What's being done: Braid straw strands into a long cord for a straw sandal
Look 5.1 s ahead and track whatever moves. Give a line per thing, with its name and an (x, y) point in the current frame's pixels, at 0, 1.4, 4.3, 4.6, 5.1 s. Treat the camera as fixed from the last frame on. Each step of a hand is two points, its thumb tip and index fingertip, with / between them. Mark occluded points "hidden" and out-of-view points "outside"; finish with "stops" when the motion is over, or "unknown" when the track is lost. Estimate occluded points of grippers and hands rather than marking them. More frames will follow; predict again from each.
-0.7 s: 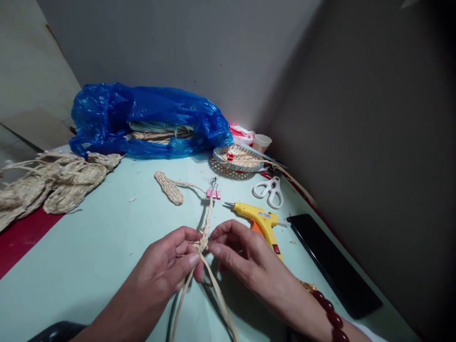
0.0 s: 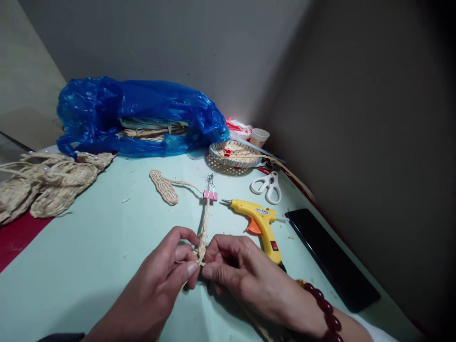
braided straw cord with coiled sole end: (203, 237) (202, 237) (190, 222) (188, 214) (178, 203)
left hand: (201, 254)/(197, 246) (194, 304)/(207, 303) (177, 245)/(168, 259) (170, 233)/(164, 247) (161, 211)/(155, 224)
right hand: (201, 269)/(212, 280) (201, 268)/(194, 293) unknown

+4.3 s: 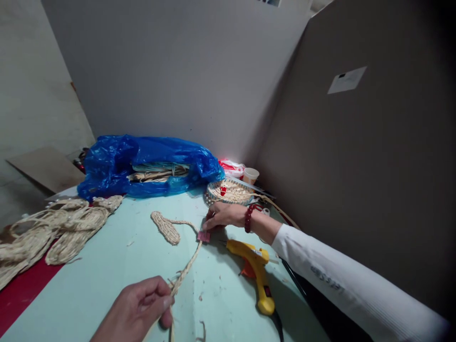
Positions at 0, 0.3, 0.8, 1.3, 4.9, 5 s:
braided straw cord with coiled sole end: (188, 267) (187, 258) (178, 246) (187, 221) (191, 236) (192, 241)
pink binder clip: hidden (203, 234) (206, 229) (205, 226) (207, 244) (207, 244)
left hand: (176, 293)/(167, 309) (170, 280)/(163, 295) (162, 255)/(156, 269) (185, 228)/(183, 235) (196, 237)/(198, 236) (199, 239)/(200, 237)

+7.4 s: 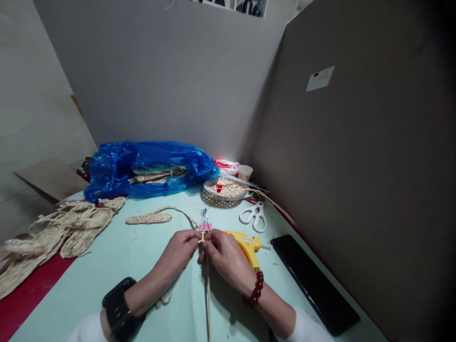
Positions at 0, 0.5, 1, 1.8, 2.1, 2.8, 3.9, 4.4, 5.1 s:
left hand: (201, 240)/(201, 250) (205, 235)/(204, 240) (203, 241)/(198, 249) (195, 240)/(195, 253) (202, 258)/(208, 262) (207, 237)/(202, 248) (202, 241)/(195, 252) (201, 244)/(196, 255) (203, 270)/(207, 283)
right hand: (207, 242)/(202, 251) (210, 249)/(208, 258) (198, 250)/(198, 256) (204, 240)/(200, 255) (204, 244)/(207, 260) (206, 241)/(199, 259) (204, 246)/(203, 249) (202, 242)/(201, 255) (202, 246)/(197, 259)

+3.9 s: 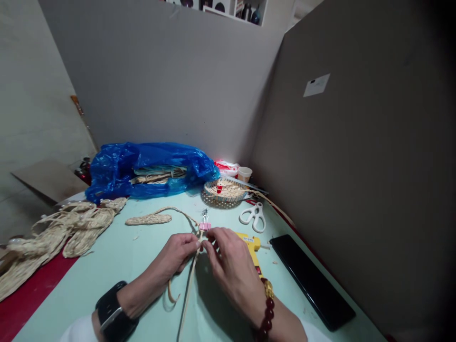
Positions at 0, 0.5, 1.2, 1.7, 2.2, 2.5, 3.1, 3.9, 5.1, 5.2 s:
left hand: (204, 241)/(197, 251) (203, 244)/(198, 255) (205, 269)/(209, 282) (210, 239)/(207, 248) (205, 241)/(202, 253) (202, 241)/(200, 254) (203, 245)/(199, 255) (195, 246)/(196, 254) (208, 251)/(206, 251) (210, 256)/(210, 255)
right hand: (207, 245)/(205, 248) (203, 242)/(203, 255) (204, 245)/(199, 258) (207, 245)/(200, 259) (207, 251)/(210, 267) (206, 274)/(192, 268) (198, 247)/(198, 255) (206, 248)/(204, 255) stops

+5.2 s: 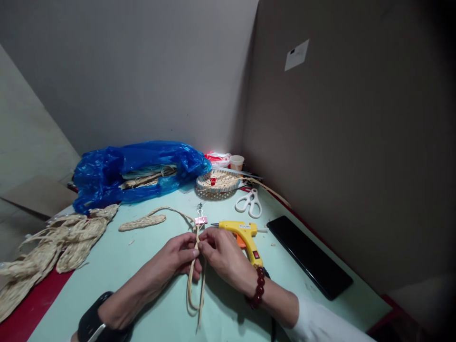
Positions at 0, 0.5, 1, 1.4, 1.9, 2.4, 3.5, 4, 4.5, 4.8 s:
left hand: (206, 249)/(207, 247) (198, 243)/(200, 252) (201, 243)/(192, 255) (203, 246)/(199, 254) (204, 251)/(198, 263) (201, 250)/(195, 264) (213, 280)/(215, 272) (209, 245)/(207, 255) (205, 250)/(199, 261) (205, 245)/(201, 260)
right hand: (204, 243)/(198, 250) (205, 246)/(205, 255) (204, 259)/(204, 265) (189, 270)/(194, 275) (204, 252)/(201, 257) (204, 245)/(203, 258) (205, 251)/(203, 255) (207, 247)/(203, 254) (210, 259)/(214, 270) (209, 295)/(200, 289)

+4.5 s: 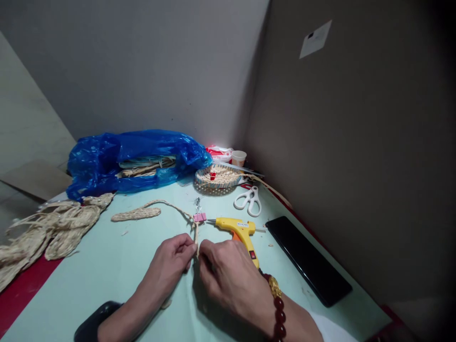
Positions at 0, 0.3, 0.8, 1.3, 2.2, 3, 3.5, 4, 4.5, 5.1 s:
left hand: (199, 247)/(192, 258) (200, 241)/(195, 256) (198, 246)/(199, 258) (194, 247)/(194, 262) (200, 281)/(203, 286) (197, 247)/(191, 259) (197, 249)/(193, 262) (197, 248)/(195, 260) (195, 256)/(187, 282) (204, 284)/(199, 311)
right hand: (204, 257)/(207, 268) (201, 293)/(192, 286) (194, 250)/(194, 261) (199, 243)/(198, 256) (199, 248)/(198, 265) (206, 254)/(210, 273) (204, 303)/(192, 289) (192, 251)/(191, 261) (199, 249)/(199, 263) (197, 252)/(193, 267)

